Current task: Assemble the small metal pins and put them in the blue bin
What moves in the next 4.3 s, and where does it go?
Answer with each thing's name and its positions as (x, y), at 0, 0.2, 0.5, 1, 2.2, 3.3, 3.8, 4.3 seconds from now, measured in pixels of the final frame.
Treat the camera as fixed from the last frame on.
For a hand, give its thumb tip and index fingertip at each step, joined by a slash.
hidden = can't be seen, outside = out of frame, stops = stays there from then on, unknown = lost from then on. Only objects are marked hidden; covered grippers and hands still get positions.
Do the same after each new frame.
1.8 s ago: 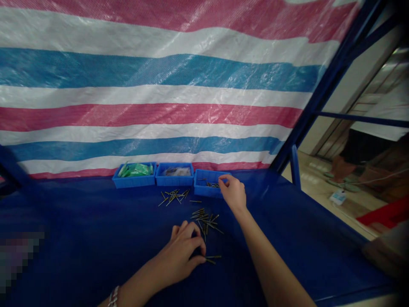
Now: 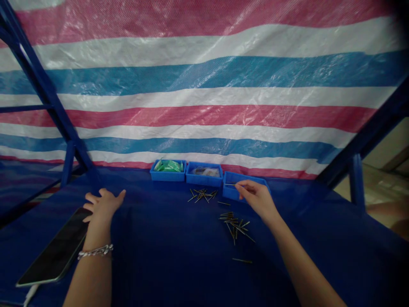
small metal pin: (232, 184) (232, 184) (211, 195) (206, 201) (206, 203) (206, 202) (217, 191) (242, 185)
left hand: (125, 187)/(105, 190) (137, 181)/(124, 178) (197, 202)/(197, 194) (200, 204)/(200, 203) stops
right hand: (236, 186)/(236, 188) (235, 186)/(234, 188) (214, 197)/(213, 198) (209, 203)/(208, 203) (209, 206)/(208, 204) (208, 205)/(208, 203) (220, 192)/(218, 193) (247, 187)/(244, 183)

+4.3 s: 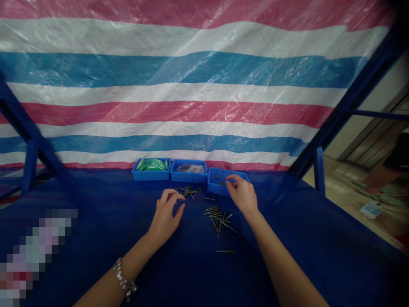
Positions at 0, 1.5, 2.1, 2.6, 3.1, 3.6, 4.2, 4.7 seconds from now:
small metal pin: (208, 199) (194, 200) (193, 200) (192, 201) stops
left hand: (182, 205)/(184, 201) (187, 210)/(188, 202) (187, 212)/(188, 208) (186, 209)/(188, 208) (185, 207)/(186, 205) (183, 203)/(184, 202) stops
right hand: (229, 183)/(226, 179) (196, 201)/(196, 203) (197, 196)/(196, 197) (196, 197)/(195, 199) (196, 197)/(195, 198) (195, 199)/(194, 200) (195, 202)/(194, 200) (194, 203)/(193, 200)

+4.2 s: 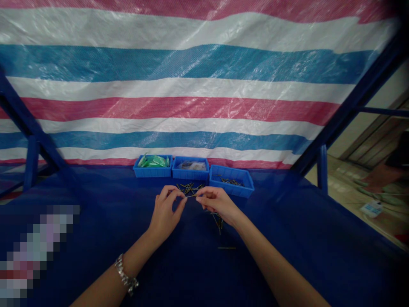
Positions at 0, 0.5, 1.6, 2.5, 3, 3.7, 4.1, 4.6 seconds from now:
small metal pin: (191, 196) (192, 198) (191, 198) (192, 201) (193, 200) (230, 178) hidden hidden
left hand: (184, 199)/(185, 199) (185, 200)/(186, 199) (184, 199)/(184, 199) (188, 205)/(188, 204) stops
right hand: (196, 199)/(195, 197) (196, 199)/(195, 197) (195, 201)/(194, 199) (193, 201)/(193, 198) (195, 198)/(195, 197) (233, 176)/(232, 176) (221, 188)/(219, 188) (222, 206)/(218, 207)

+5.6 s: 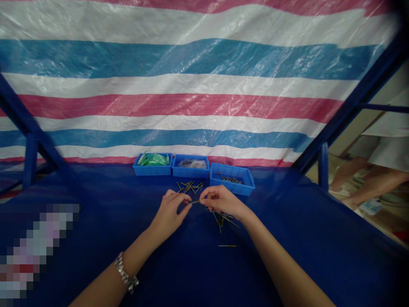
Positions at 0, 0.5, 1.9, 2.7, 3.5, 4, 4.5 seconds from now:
small metal pin: (196, 202) (195, 202) (195, 206) (196, 204) (196, 203) (195, 203) (220, 177)
right hand: (201, 202)/(200, 203) (200, 203)/(199, 204) (198, 213)/(197, 208) (199, 211)/(199, 207) (200, 209)/(199, 207) (199, 206)/(198, 206) (223, 178)/(222, 178)

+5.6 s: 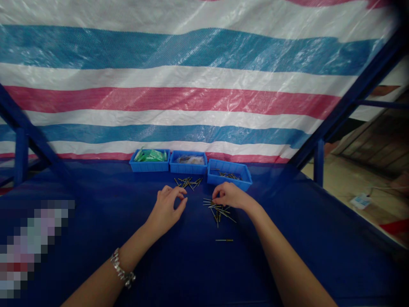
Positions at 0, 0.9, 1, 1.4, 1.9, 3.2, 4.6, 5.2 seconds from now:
small metal pin: (210, 200) (193, 203) (193, 203) (193, 202) (194, 203) (192, 201) hidden hidden
small metal pin: hidden hidden hidden hidden hidden hidden (208, 202) (197, 198)
left hand: (185, 199)/(186, 196) (189, 205)/(191, 202) (191, 206)/(191, 204) (191, 204)/(191, 205) (191, 204)/(191, 204) (190, 204)/(189, 203) (188, 202)/(189, 201) (189, 205)/(191, 200)
right hand: (215, 201)/(214, 202) (199, 206)/(197, 206) (198, 206)/(197, 206) (198, 206)/(197, 204) (199, 211)/(198, 206) (196, 210)/(193, 203) (216, 189)/(214, 187) (204, 203)/(203, 203)

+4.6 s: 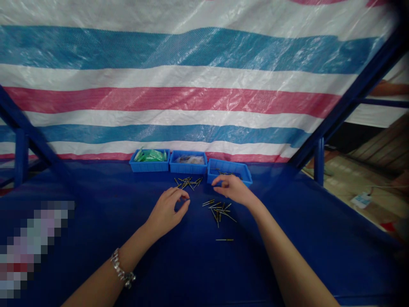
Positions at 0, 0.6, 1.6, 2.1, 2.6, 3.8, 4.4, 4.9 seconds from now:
small metal pin: (208, 202) (197, 198) (191, 202) (192, 202) (193, 201) (230, 171) hidden hidden
right hand: (216, 189)/(214, 186) (204, 203)/(203, 202) (196, 207)/(194, 204) (197, 206)/(196, 203) (197, 206)/(196, 202) (231, 167)/(231, 166) (213, 194)/(211, 192) (210, 207)/(209, 206)

